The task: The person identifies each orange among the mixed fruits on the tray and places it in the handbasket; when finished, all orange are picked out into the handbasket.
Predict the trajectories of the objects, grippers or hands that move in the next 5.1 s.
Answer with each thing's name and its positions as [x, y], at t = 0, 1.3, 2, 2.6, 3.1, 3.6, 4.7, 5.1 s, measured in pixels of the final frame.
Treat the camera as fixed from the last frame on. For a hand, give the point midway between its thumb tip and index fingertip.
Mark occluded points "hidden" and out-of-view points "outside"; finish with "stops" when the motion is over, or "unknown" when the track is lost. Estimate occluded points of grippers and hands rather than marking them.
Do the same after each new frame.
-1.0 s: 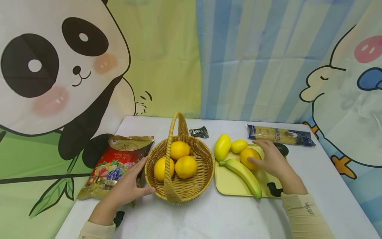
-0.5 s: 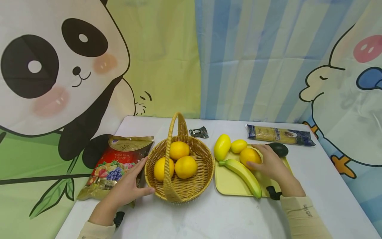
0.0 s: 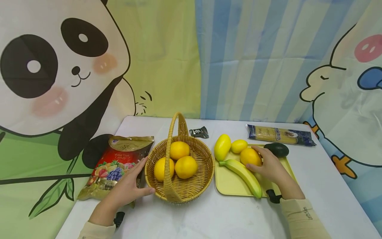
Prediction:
round orange: [251, 159] [254, 159] [248, 153] [241, 147] [231, 145] [214, 144] [183, 148] [176, 152]
right hand: [248, 156] [251, 157] [246, 151] [238, 146] [228, 143] [210, 144] [179, 148] [172, 151]

